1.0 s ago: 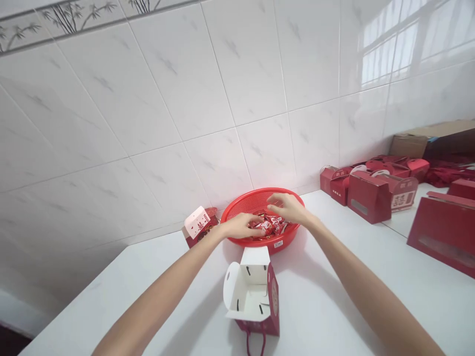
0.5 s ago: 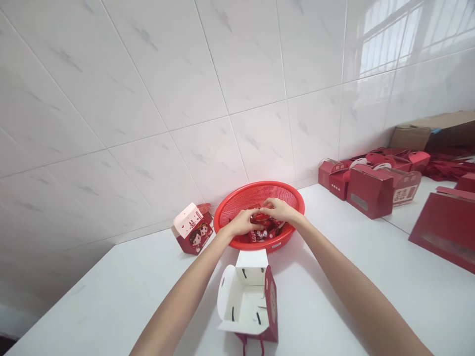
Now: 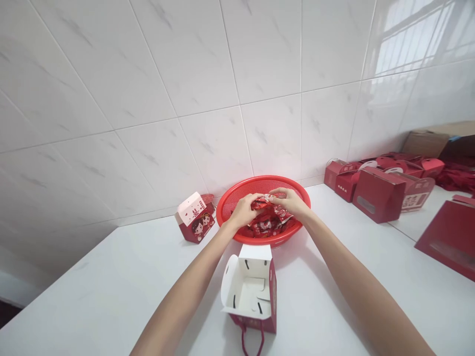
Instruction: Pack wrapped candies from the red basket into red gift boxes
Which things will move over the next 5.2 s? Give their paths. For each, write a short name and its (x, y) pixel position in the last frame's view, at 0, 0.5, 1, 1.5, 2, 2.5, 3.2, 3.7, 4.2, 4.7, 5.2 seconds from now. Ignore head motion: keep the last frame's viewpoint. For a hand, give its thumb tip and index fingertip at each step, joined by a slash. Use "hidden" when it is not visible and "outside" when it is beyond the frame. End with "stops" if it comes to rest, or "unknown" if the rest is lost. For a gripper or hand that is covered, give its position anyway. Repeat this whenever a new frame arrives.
red and white candy packet: (264, 202) (268, 197) (261, 196) (275, 188) (273, 189) (274, 190) (274, 191) (273, 189) (275, 186) (278, 187) (279, 187)
small red and gold candy: hidden hidden hidden hidden hidden hidden hidden (264, 210) (253, 189) (262, 189) (269, 193)
left hand: (263, 209)/(267, 198) (266, 201)/(264, 200) (260, 196)/(258, 190) (263, 210)/(266, 207) (244, 194)/(250, 193) (261, 230)/(270, 235) (264, 223)/(265, 211) (263, 224)/(269, 209) (253, 195)/(257, 183) (262, 196)/(265, 182) (269, 202)/(271, 187)
right hand: (267, 198)/(268, 195) (271, 193)/(271, 187) (264, 201)/(269, 198) (282, 186)/(285, 188) (276, 189)/(277, 192) (276, 190)/(278, 190) (277, 189)/(279, 189) (276, 189)/(278, 187) (278, 187)/(280, 186) (280, 187)/(281, 188) (272, 192)/(278, 188)

